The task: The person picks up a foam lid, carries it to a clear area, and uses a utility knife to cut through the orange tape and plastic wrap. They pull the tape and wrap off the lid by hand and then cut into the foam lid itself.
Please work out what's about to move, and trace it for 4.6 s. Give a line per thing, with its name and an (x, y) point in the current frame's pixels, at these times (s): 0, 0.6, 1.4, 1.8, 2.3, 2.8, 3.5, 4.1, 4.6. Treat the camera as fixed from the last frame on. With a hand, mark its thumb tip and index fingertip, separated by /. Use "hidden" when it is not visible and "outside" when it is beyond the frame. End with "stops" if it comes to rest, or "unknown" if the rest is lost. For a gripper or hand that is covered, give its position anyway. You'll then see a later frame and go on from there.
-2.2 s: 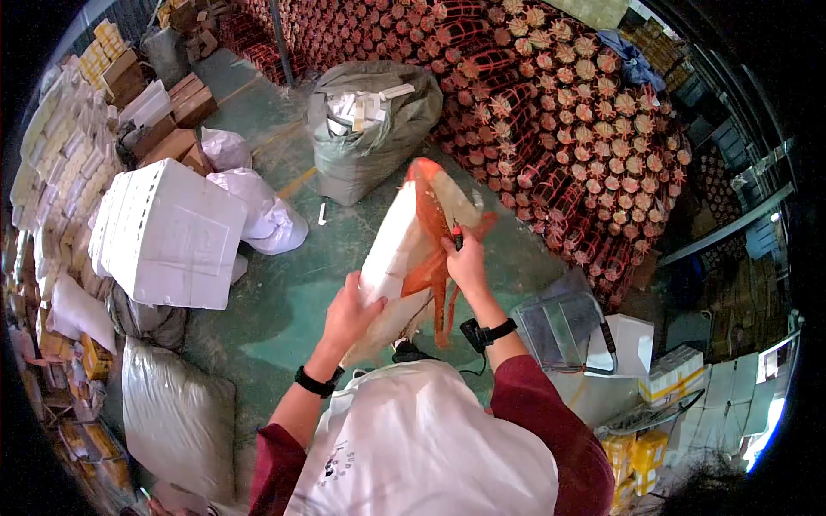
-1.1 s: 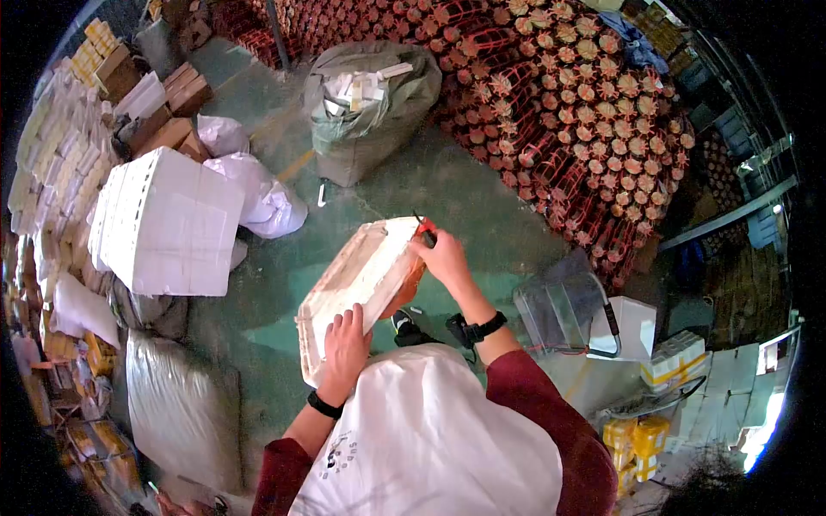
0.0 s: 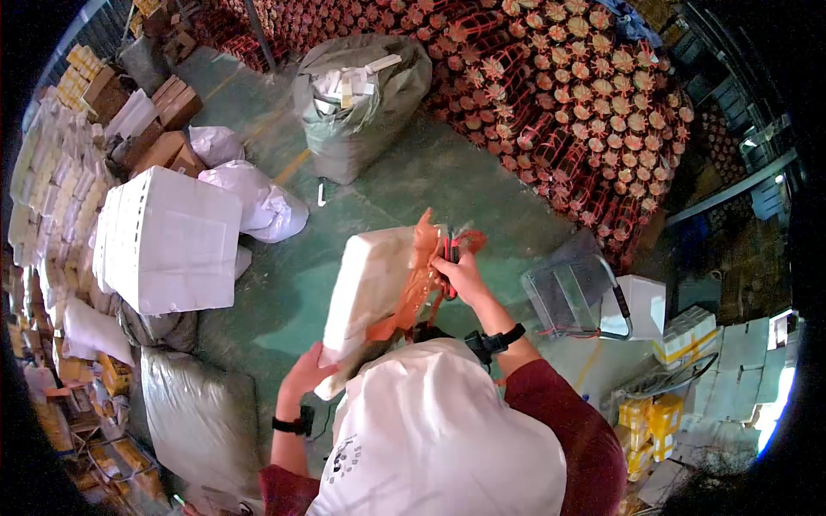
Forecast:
white foam lid: (374, 294) (412, 267) (390, 264) (384, 249) (392, 249) (393, 255) (399, 257) (395, 243) (396, 249)
red and black utility knife: (449, 255) (479, 240) (478, 237) (459, 271) (426, 261) (435, 256) (431, 254) (433, 247) (449, 257)
orange tape with clear plastic wrap: (421, 277) (450, 249) (443, 257) (417, 251) (418, 264) (426, 267) (428, 273) (429, 261) (427, 268)
left hand: (337, 367)/(327, 349) (419, 278)/(404, 251) (349, 277)/(337, 265) (358, 289)/(341, 278) (368, 297)/(348, 287) (368, 303)/(348, 295) (379, 299)/(360, 296) (376, 289)/(359, 282) (375, 296)/(354, 289)
right hand: (433, 258)/(434, 261) (457, 240)/(460, 247) (463, 239)/(466, 247) (446, 275)/(451, 275) (418, 262)/(435, 259) (411, 263)/(423, 249) (417, 256)/(425, 255) (413, 251)/(422, 242) (437, 269)/(459, 259)

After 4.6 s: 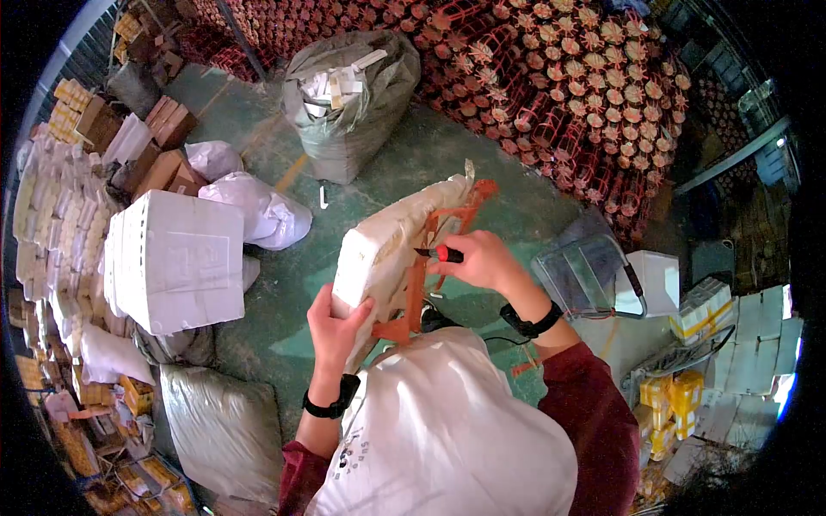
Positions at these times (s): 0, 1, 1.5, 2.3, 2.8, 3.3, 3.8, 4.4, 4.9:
white foam lid: (388, 252) (388, 253) (392, 254) (379, 249) (371, 249) (370, 244) (371, 229) (388, 181) (370, 244)
red and black utility knife: (444, 254) (431, 260) (435, 262) (418, 260) (415, 249) (416, 243) (402, 251) (378, 291) (379, 281)
orange tape with clear plastic wrap: (422, 268) (416, 272) (418, 276) (418, 268) (407, 279) (428, 246) (409, 233) (452, 207) (401, 263)
left hand: (370, 301)/(349, 295) (369, 311)/(346, 301) (372, 314)/(348, 305) (356, 310)/(334, 300) (357, 306)/(338, 301) (360, 307)/(342, 304) (343, 304)/(326, 292) (337, 325)/(284, 314) (338, 307)/(303, 286)
right hand: (433, 268)/(454, 255) (418, 273)/(443, 265) (420, 275)/(444, 268) (396, 267)/(405, 249) (392, 258)/(396, 262) (391, 245)/(394, 250) (375, 253)/(379, 256) (354, 300)/(361, 295) (361, 297)/(366, 296)

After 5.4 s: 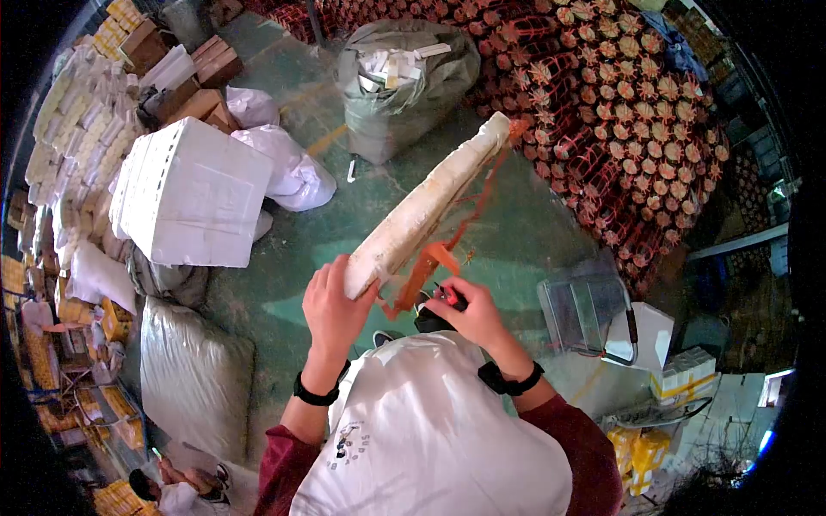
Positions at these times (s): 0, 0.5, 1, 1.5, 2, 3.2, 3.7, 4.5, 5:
white foam lid: (423, 206) (419, 221) (422, 217) (416, 206) (404, 198) (405, 163) (349, 197) (348, 245) (345, 233)
red and black utility knife: (450, 297) (413, 277) (413, 282) (509, 250) (538, 245) (539, 195) (451, 255) (399, 241) (502, 191)
orange tape with clear plastic wrap: (439, 249) (451, 259) (449, 257) (483, 220) (476, 205) (489, 166) (417, 186) (423, 222) (440, 177)
left hand: (372, 281)/(348, 256) (389, 293)/(365, 270) (388, 294)/(365, 270) (352, 276)/(320, 260) (306, 272)/(297, 264) (323, 292)/(311, 282) (265, 270)/(273, 271) (355, 293)/(351, 279) (282, 290)/(286, 275)
right hand: (428, 305)/(443, 294) (399, 280)/(406, 274) (405, 291)/(406, 277) (496, 246)/(496, 253) (535, 232)/(531, 242) (519, 195)/(530, 193) (431, 264)/(445, 224) (384, 253)/(392, 251) (489, 192)/(495, 193)

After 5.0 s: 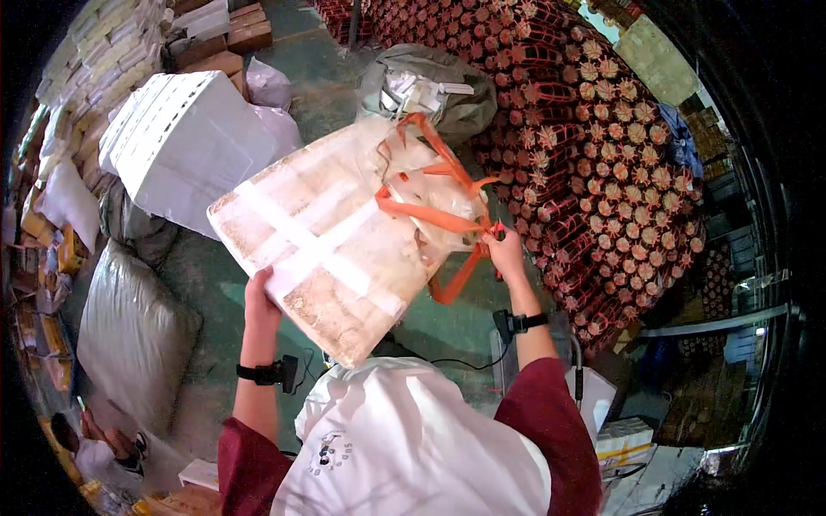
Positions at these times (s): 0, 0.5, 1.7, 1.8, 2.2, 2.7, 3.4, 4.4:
white foam lid: (346, 232) (338, 246) (317, 244) (323, 244) (310, 227) (306, 228) (317, 253) (359, 246)
red and black utility knife: (498, 233) (506, 231) (416, 290) (420, 293) (434, 290) (404, 272) (411, 259) (439, 270)
orange tape with clear plastic wrap: (445, 206) (450, 217) (421, 211) (425, 211) (421, 195) (402, 203) (380, 238) (439, 231)
left hand: (270, 270)/(274, 256) (271, 271)/(273, 260) (235, 253)/(243, 247) (240, 252)/(248, 248) (243, 247)/(245, 236) (267, 237)/(261, 219) (270, 229)/(271, 235) (292, 233)/(300, 237)
right hand: (486, 231)/(491, 233) (492, 235)/(497, 231) (421, 285)/(415, 281) (424, 289)/(419, 283) (422, 293)/(429, 289) (389, 279)/(397, 263) (393, 269)/(396, 270) (414, 273)/(422, 274)

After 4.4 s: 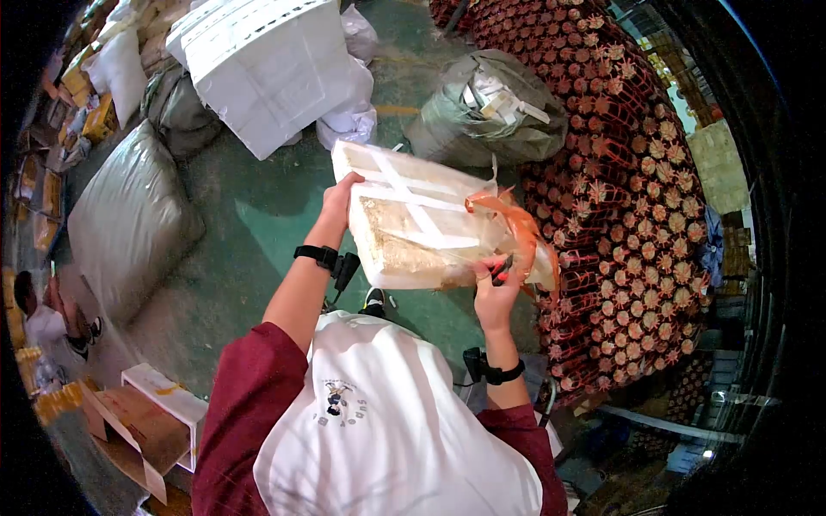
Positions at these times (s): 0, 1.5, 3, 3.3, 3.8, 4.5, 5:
white foam lid: (419, 217) (361, 185) (242, 242) (227, 254) (261, 471) outside outside
red and black utility knife: (499, 268) (558, 292) (372, 201) (344, 204) (440, 97) (382, 342) (343, 406)
orange tape with clear plastic wrap: (514, 232) (474, 199) (389, 166) (364, 134) (366, 161) (366, 362) (349, 428)
left hand: (361, 177)/(363, 184) (239, 161)/(263, 160) (130, 353)/(128, 307) (149, 409)/(129, 362) outside outside (484, 508)/(469, 506)
right hand: (476, 261)/(482, 265) (556, 276)/(560, 275) (349, 223)/(365, 172) (341, 215)/(342, 183) (427, 101)/(432, 92) (375, 353)/(368, 346) (346, 415)/(339, 409)

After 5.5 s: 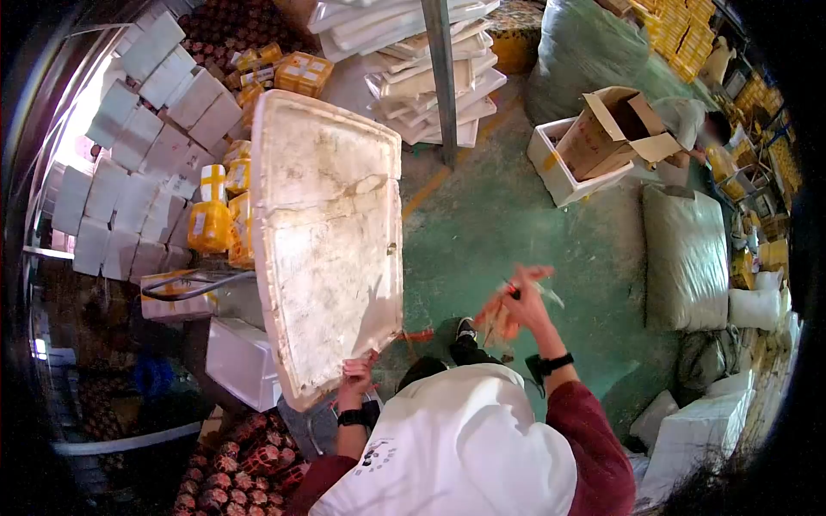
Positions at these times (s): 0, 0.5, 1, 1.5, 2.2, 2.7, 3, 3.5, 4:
white foam lid: (329, 239) (335, 209) (315, 190) (320, 189) (320, 183) (331, 189) (326, 184) (317, 186) (304, 180)
red and black utility knife: (515, 293) (440, 211) (318, 199) (311, 181) (323, 196) (334, 194) (261, 209) (285, 225) (285, 207)
orange tape with clear plastic wrap: (514, 303) (420, 238) (383, 212) (361, 204) (402, 213) (405, 220) (353, 219) (361, 212) (337, 208)
left hand: (345, 362)/(364, 352) (333, 341)/(353, 333) (336, 334)/(351, 328) (302, 335)/(318, 329) (254, 239)/(247, 230) (262, 234)/(256, 217) (266, 236)/(256, 217) (265, 232)/(257, 218) (265, 226)/(250, 216)
right hand: (506, 295)/(513, 275) (423, 221)/(433, 216) (311, 207)/(306, 176) (314, 191)/(306, 172) (312, 212)/(318, 191) (326, 206)/(322, 182) (261, 220)/(249, 190) (282, 225)/(274, 210) (266, 222)/(278, 202)

